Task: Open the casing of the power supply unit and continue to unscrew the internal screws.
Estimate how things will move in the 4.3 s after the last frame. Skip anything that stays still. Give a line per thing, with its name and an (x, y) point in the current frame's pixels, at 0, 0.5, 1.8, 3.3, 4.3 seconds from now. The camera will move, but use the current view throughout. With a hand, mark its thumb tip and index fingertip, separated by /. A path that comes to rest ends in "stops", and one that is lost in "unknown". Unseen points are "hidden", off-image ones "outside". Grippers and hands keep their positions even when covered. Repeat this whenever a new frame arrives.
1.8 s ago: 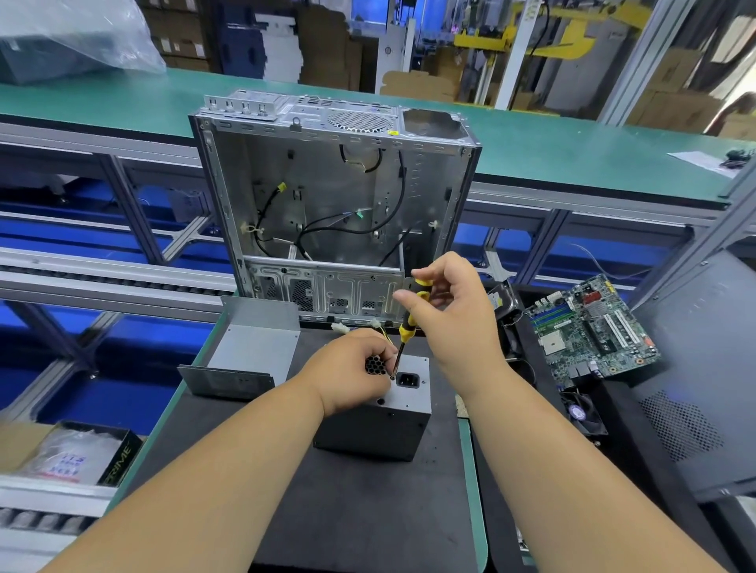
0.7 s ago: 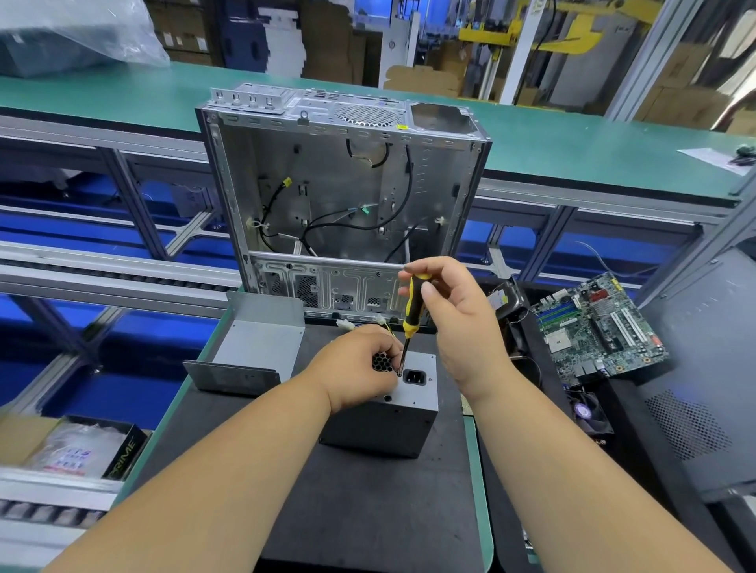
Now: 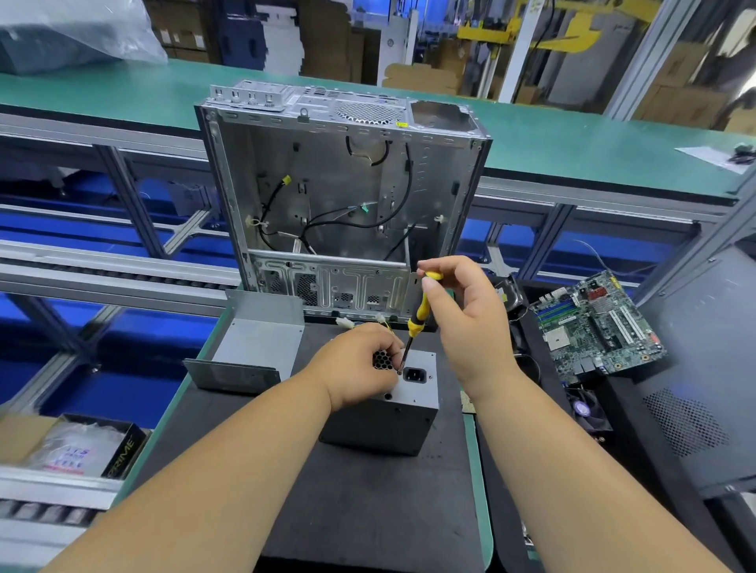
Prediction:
right hand: (426, 281)/(419, 270) (417, 289)/(414, 268) (413, 291)/(410, 273) (417, 290)/(405, 270) (393, 291)/(399, 269)

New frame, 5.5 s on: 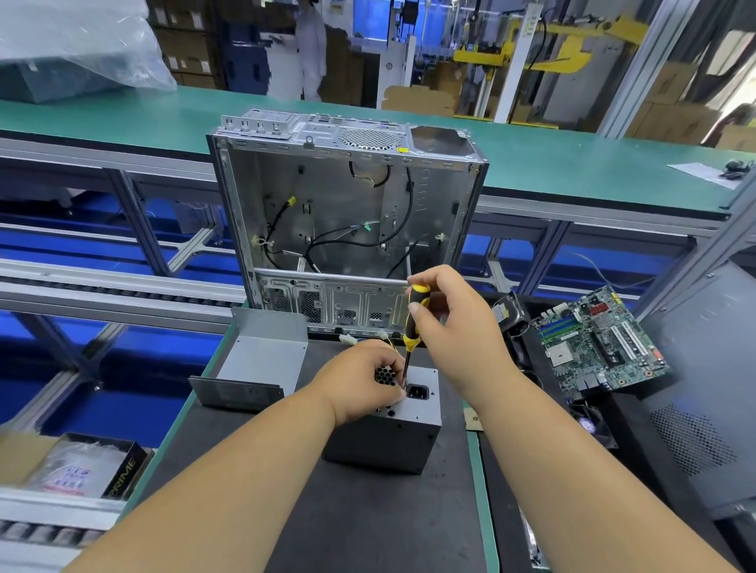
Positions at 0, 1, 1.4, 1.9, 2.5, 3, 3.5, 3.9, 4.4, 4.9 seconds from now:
yellow and black screwdriver: (412, 332) (418, 338) (414, 333) (418, 333) (450, 320) (449, 321) (427, 326) (427, 328) (446, 313) (422, 373)
left hand: (403, 390)/(399, 386) (389, 393)/(402, 388) (389, 393)/(400, 387) (391, 393)/(406, 380) (402, 367)/(408, 369) (422, 379)/(404, 382) (417, 376)/(407, 376) (415, 379)/(403, 387) (417, 378)/(403, 386) (409, 379)/(399, 388)
right hand: (411, 304)/(407, 289) (411, 308)/(416, 295) (395, 325)/(407, 294) (410, 318)/(416, 289) (448, 305)/(464, 270) (450, 309)/(459, 275) (424, 319)/(434, 284) (424, 319)/(434, 284) (441, 323)/(429, 289) (392, 389)/(400, 382)

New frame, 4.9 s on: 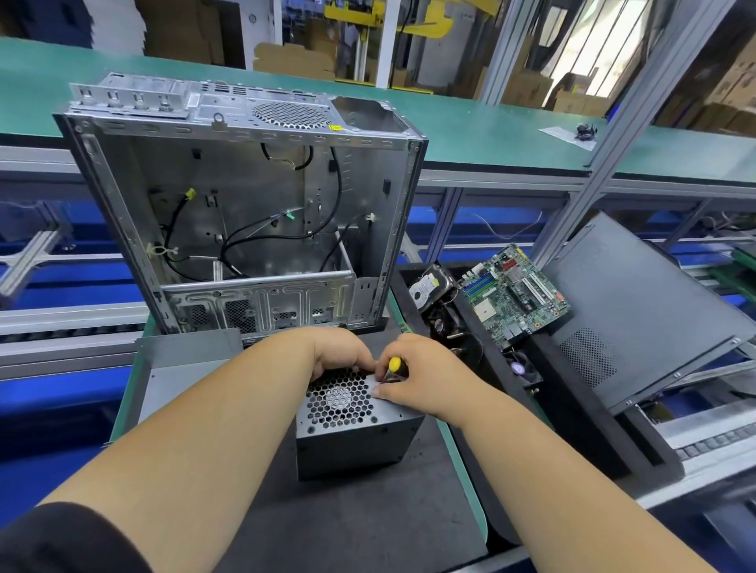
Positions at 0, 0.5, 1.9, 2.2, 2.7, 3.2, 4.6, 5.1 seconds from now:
yellow and black screwdriver: (396, 367) (395, 370) (533, 378) (514, 355) (474, 330) (403, 330) (410, 330) (414, 331)
left hand: (378, 373)/(370, 385) (377, 374)/(369, 381) (429, 361)/(444, 353) (399, 384)/(405, 347) (394, 379)/(386, 367) (365, 382)/(363, 367) (365, 377)/(370, 363) (365, 377)/(370, 364)
right hand: (369, 392)/(375, 382) (372, 386)/(374, 386) (522, 393)/(523, 393) (510, 364)/(500, 369) (463, 323)/(459, 314) (398, 303)/(400, 306) (412, 307)/(414, 311) (414, 307)/(418, 312)

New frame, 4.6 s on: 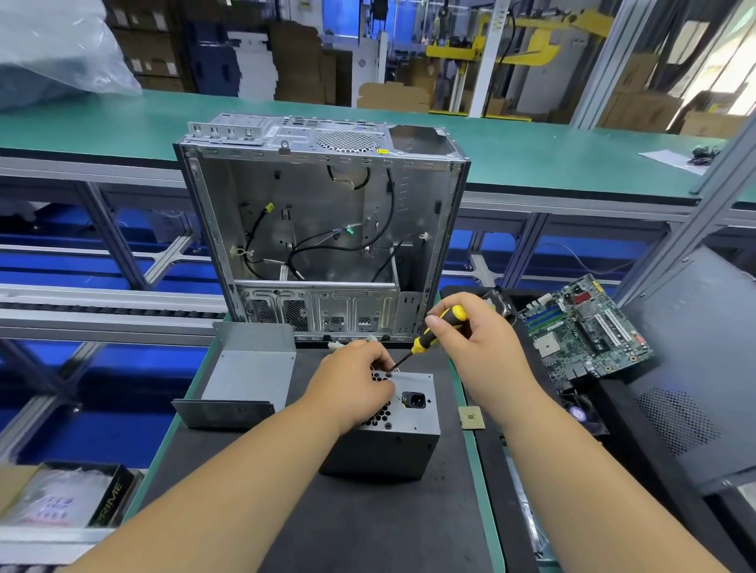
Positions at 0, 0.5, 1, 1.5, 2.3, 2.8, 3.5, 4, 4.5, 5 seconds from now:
yellow and black screwdriver: (424, 339) (428, 340) (423, 339) (418, 337) (400, 328) (397, 323) stops
left hand: (387, 383)/(393, 370) (386, 382)/(393, 371) (388, 382)/(392, 372) (389, 383)/(392, 372) (395, 378)/(385, 373) (395, 376)/(385, 372) (393, 373)/(390, 367) stops
right hand: (430, 317)/(429, 321) (432, 317)/(433, 322) (426, 320)/(428, 324) (415, 316)/(418, 318) (389, 295)/(389, 292) (405, 293)/(388, 279) (414, 275)/(393, 287) (408, 272)/(405, 288) (398, 267)/(383, 282) (409, 273)/(386, 285)

